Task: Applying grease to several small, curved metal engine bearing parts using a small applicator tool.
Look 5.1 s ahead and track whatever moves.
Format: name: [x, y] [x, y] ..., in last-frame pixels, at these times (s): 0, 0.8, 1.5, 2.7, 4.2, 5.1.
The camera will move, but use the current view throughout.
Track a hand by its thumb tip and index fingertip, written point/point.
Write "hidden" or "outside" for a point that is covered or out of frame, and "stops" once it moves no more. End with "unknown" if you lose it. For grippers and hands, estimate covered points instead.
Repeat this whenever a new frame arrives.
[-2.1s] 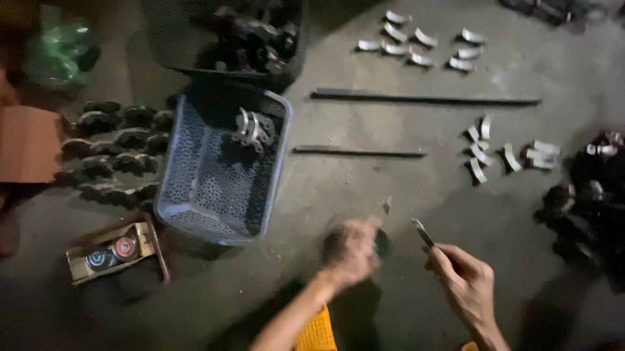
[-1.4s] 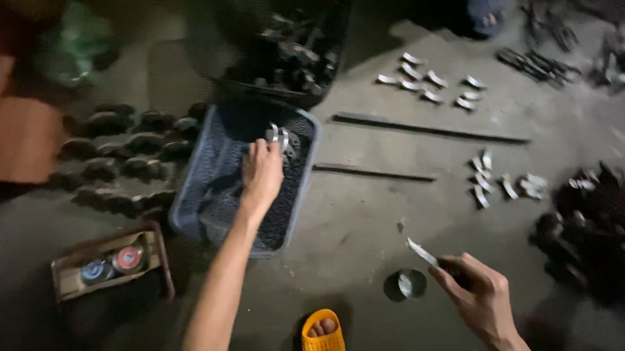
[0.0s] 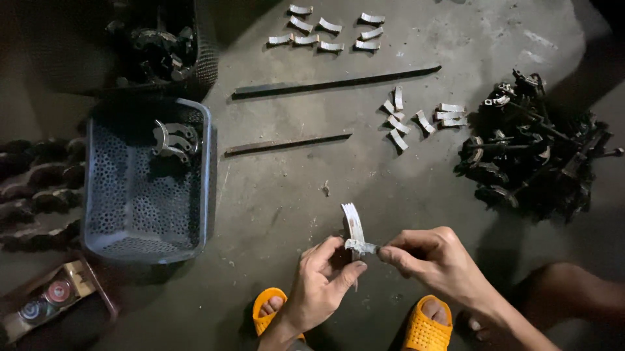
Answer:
flat metal applicator: [369, 249] [385, 251] [384, 258] [436, 212] [378, 227] [340, 243]
small metal cup of grease: [346, 242] [346, 242] [346, 242] [346, 242] [352, 252] [289, 245]
curved metal shoe: [353, 229] [360, 232] [359, 231] [392, 249] [425, 69] hidden
left hand: [361, 269]/[360, 259] [363, 269]/[354, 258] [363, 268]/[358, 260] [378, 286]/[380, 266] [348, 269]/[340, 234] [247, 233]/[292, 216]
right hand: [385, 256]/[385, 266] [401, 263]/[401, 262] [403, 269]/[403, 265] [448, 229]/[442, 241] [382, 241]/[374, 243] [382, 263]/[363, 239]

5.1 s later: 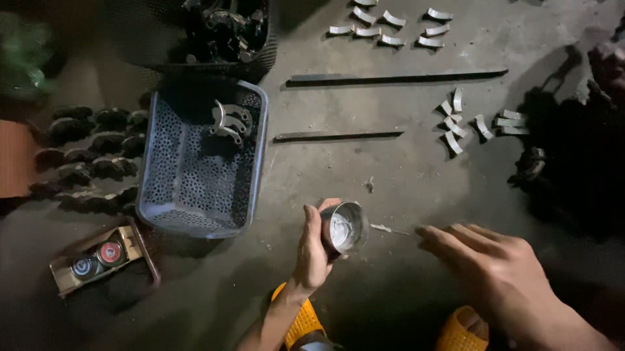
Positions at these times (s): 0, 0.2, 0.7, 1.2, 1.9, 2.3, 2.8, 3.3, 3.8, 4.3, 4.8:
flat metal applicator: [395, 231] [388, 225] [381, 275] [396, 244] [394, 240] [386, 233] [384, 251] [390, 243] [390, 237] [391, 239] [376, 251]
small metal cup of grease: [346, 226] [367, 239] [384, 257] [377, 237] [381, 247] [382, 245] [379, 241] [383, 233] [379, 239] [375, 233] [374, 233]
left hand: [306, 210]/[345, 200] [334, 212]/[370, 220] [358, 253]/[382, 229] [344, 217]/[384, 214] [347, 214]/[383, 225] [351, 215]/[386, 223] [344, 210]/[383, 223] [377, 241]/[376, 208] [352, 219]/[373, 221] [343, 218]/[378, 215] [338, 211]/[372, 215]
right hand: [437, 257]/[422, 230] [433, 256]/[405, 216] [395, 286]/[397, 298] [421, 276]/[420, 249] [407, 263]/[403, 259] [416, 253]/[392, 229] [404, 269]/[393, 252] [430, 254]/[421, 262] [425, 272]/[410, 244] [407, 254]/[415, 266] [384, 258]/[393, 276]

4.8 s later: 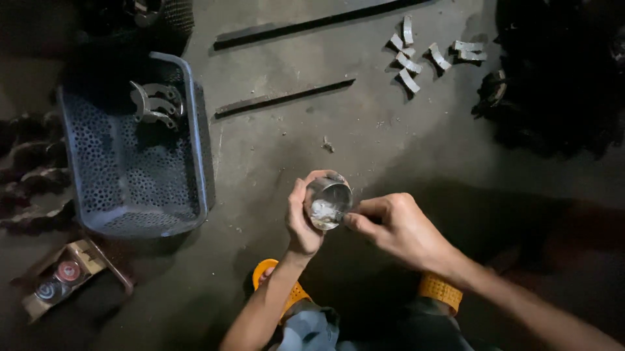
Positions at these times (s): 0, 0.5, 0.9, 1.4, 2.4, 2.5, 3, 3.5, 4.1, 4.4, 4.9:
flat metal applicator: [342, 215] [374, 181] [369, 169] [370, 163] [387, 215] [381, 220] [390, 221] [386, 219] [381, 217] [394, 207] [437, 173]
small metal cup of grease: [328, 201] [333, 188] [345, 202] stops
curved metal shoe: [140, 99] [140, 99] [140, 99] [140, 90] [349, 198] [351, 200] [350, 204] [345, 202] [361, 211] [374, 218] [388, 220]
left hand: [295, 180]/[335, 176] [359, 200]/[328, 166] [325, 195]/[321, 181] [140, 116]/[139, 105] [362, 244]/[355, 229] [363, 246]/[356, 229] [361, 248]/[354, 232] [356, 242]/[349, 228] [363, 251]/[354, 233] [367, 254]/[359, 238] [374, 251]/[376, 229]
right hand: [351, 222]/[363, 238] [385, 197]/[388, 185] [383, 190]/[383, 180] [390, 176]/[393, 165] [408, 232]/[400, 205] [405, 229]/[394, 208] [412, 234]/[409, 227] [420, 241]/[415, 233] [409, 233]/[409, 230] [417, 225]/[414, 219] [458, 190]/[446, 202]

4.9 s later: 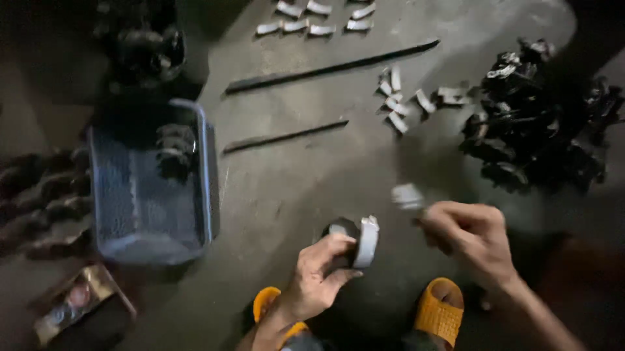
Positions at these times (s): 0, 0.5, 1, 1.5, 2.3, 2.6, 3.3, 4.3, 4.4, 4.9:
flat metal applicator: [412, 203] [419, 249] [417, 228] [370, 217] [400, 218] [382, 243] [389, 256] [403, 226] [453, 203] [410, 262]
curved metal shoe: [367, 243] [416, 43] [415, 44] [415, 44] [415, 44] [415, 44] [415, 44] hidden hidden hidden
curved metal shoe: [173, 156] [173, 156] [162, 155] [152, 154] [334, 214] [366, 228] [369, 241] [392, 251] [386, 228] [428, 44]
left hand: [357, 273]/[357, 251] [415, 63]/[411, 58] [396, 86]/[391, 90] [182, 158]/[160, 159] [343, 251]/[341, 245] [379, 271]/[369, 257] [377, 278]/[363, 264] [377, 284]/[371, 263] [379, 259]/[376, 252] [418, 70]/[413, 66]
right hand: [430, 218]/[421, 229] [426, 263]/[419, 259] [424, 239]/[415, 240] [378, 232]/[378, 225] [423, 239]/[415, 240] [406, 258]/[405, 269] [418, 272]/[427, 277] [427, 239]/[424, 255] [472, 225]/[462, 221] [417, 275]/[411, 276]

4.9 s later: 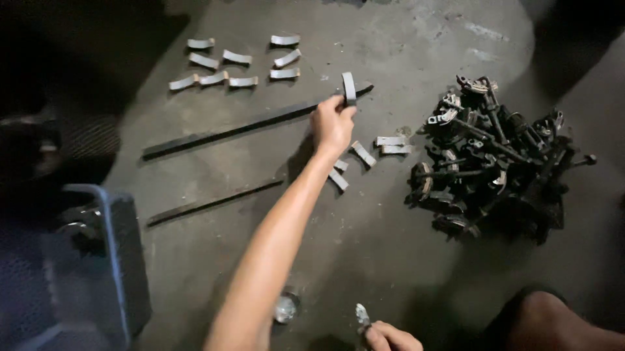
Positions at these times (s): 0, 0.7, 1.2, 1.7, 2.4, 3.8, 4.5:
flat metal applicator: [363, 318] [334, 295] [298, 309] [285, 346] outside outside [343, 328]
curved metal shoe: hidden hidden [78, 222] outside outside outside [319, 109]
left hand: [350, 110]/[346, 104] [175, 193]/[177, 186] [103, 223]/[95, 227] outside outside outside [319, 133]/[320, 123]
right hand: [371, 334]/[365, 335] [348, 313]/[342, 310] [309, 328]/[309, 317] outside outside outside [353, 341]/[351, 340]

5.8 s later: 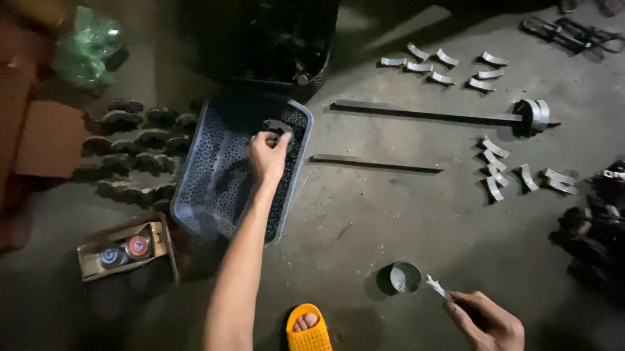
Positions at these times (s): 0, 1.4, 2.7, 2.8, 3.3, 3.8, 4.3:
flat metal applicator: [438, 289] [491, 313] [505, 317] [507, 315] [440, 324] [446, 326] [453, 286]
curved metal shoe: [277, 129] [486, 296] [503, 334] [508, 335] [496, 154] [522, 122] [524, 124]
curved metal shoe: hidden [288, 145] [288, 145] [288, 145] [288, 145] [278, 136] [267, 127]
left hand: [287, 136]/[276, 139] [479, 340]/[475, 321] outside/[471, 340] outside/[474, 339] [478, 176]/[482, 169] [497, 142]/[502, 140] [276, 125]/[268, 127]
right hand: [449, 308]/[447, 301] [514, 334]/[508, 346] [531, 338]/outside [533, 337]/outside [452, 348]/[448, 347] [454, 346]/[451, 345] [462, 307]/[456, 299]

